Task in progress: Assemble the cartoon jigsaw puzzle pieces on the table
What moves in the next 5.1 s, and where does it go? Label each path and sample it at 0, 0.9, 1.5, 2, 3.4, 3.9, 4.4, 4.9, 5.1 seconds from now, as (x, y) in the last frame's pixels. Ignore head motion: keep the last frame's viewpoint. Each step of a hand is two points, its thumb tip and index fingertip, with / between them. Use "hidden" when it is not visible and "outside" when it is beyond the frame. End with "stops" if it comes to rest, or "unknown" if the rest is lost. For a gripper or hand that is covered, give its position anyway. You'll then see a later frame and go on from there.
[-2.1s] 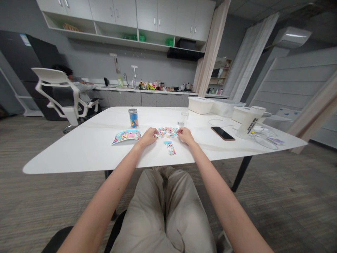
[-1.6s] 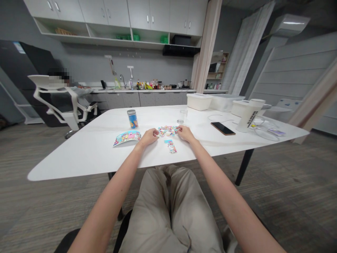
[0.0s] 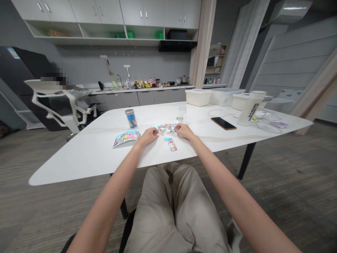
left hand: (157, 136)/(158, 134) (161, 133)/(161, 130) (161, 133)/(162, 131) (160, 133)/(161, 131) (162, 133)/(165, 131) (161, 135)/(164, 132) (160, 136)/(160, 131) stops
right hand: (177, 131)/(174, 130) (175, 130)/(175, 131) (168, 130)/(166, 127) (166, 130)/(163, 129) (169, 131)/(167, 132) (173, 126)/(170, 126) (172, 124)/(170, 124) (173, 126)/(172, 127) (172, 126)/(171, 127)

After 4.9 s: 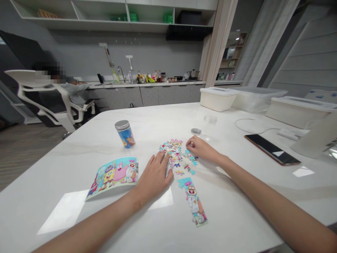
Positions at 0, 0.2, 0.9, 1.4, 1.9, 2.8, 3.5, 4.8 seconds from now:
light blue jigsaw piece: hidden hidden hidden hidden hidden (187, 153) (175, 179) (178, 184)
left hand: (170, 169)/(170, 157) (170, 169)/(170, 158) (170, 168)/(168, 156) (168, 167)/(166, 156) (169, 167)/(166, 155) (169, 168)/(167, 158) (174, 181)/(174, 180) (174, 182)/(174, 186)
right hand: (189, 148)/(187, 148) (188, 147)/(186, 149) (191, 146)/(184, 144) (195, 150)/(192, 153) (193, 159)/(192, 158) (184, 154)/(186, 153) (176, 173)/(179, 178) (186, 191)/(189, 186)

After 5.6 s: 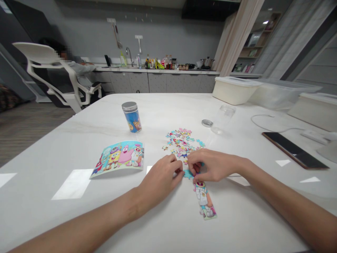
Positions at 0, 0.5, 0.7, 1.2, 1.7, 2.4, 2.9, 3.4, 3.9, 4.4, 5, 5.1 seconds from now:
pile of loose jigsaw pieces: (182, 141) (182, 141) (179, 142) (179, 141) (179, 141) stops
left hand: (180, 171)/(181, 177) (175, 163)/(174, 155) (179, 166)/(176, 152) (184, 172)/(183, 157) (182, 169)/(178, 156) (175, 162)/(174, 153) (170, 161)/(175, 150) (171, 163)/(174, 150) (171, 162)/(173, 150) (172, 164)/(174, 150) stops
right hand: (194, 182)/(197, 177) (190, 142)/(190, 138) (185, 152)/(184, 136) (184, 159)/(181, 138) (185, 153)/(180, 141) (188, 149)/(178, 145) (188, 150)/(179, 145) (187, 151)/(179, 144) (198, 134)/(196, 140) (193, 135)/(192, 140) (191, 139)/(191, 143) (190, 140)/(191, 143)

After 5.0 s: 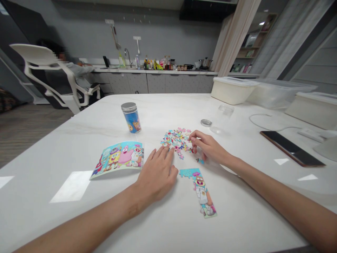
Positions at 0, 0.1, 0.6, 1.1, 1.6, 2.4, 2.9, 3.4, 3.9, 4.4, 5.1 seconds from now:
left hand: (173, 164)/(174, 150) (173, 164)/(174, 150) (174, 164)/(174, 151) (173, 165)/(174, 152) (172, 165)/(173, 152) (176, 164)/(176, 154) (174, 156)/(174, 149) (178, 162)/(182, 150) (177, 157)/(184, 145) (177, 150)/(176, 146) (180, 152)/(176, 153)
right hand: (190, 138)/(190, 142) (190, 139)/(190, 143) (190, 140)/(190, 141) (191, 142)/(189, 141) (195, 144)/(190, 139) (188, 150)/(184, 150) (184, 152)/(179, 154) (184, 152)/(176, 151) (184, 149)/(175, 145) (185, 154)/(176, 147) (180, 152)/(179, 152)

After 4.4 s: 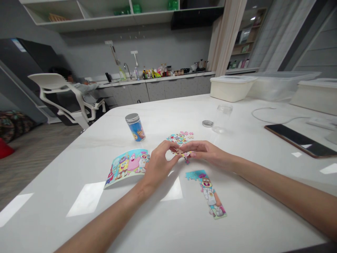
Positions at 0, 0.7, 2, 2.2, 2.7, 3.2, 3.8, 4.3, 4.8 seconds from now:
left hand: (180, 153)/(180, 149) (184, 155)/(180, 156) (183, 155)/(178, 152) (185, 158)/(178, 153) (183, 155)/(177, 152) (184, 155)/(177, 152) (184, 153)/(176, 151) (185, 156)/(180, 149) (185, 157)/(181, 152)
right hand: (188, 157)/(180, 151) (184, 155)/(183, 155) (184, 159)/(184, 156) stops

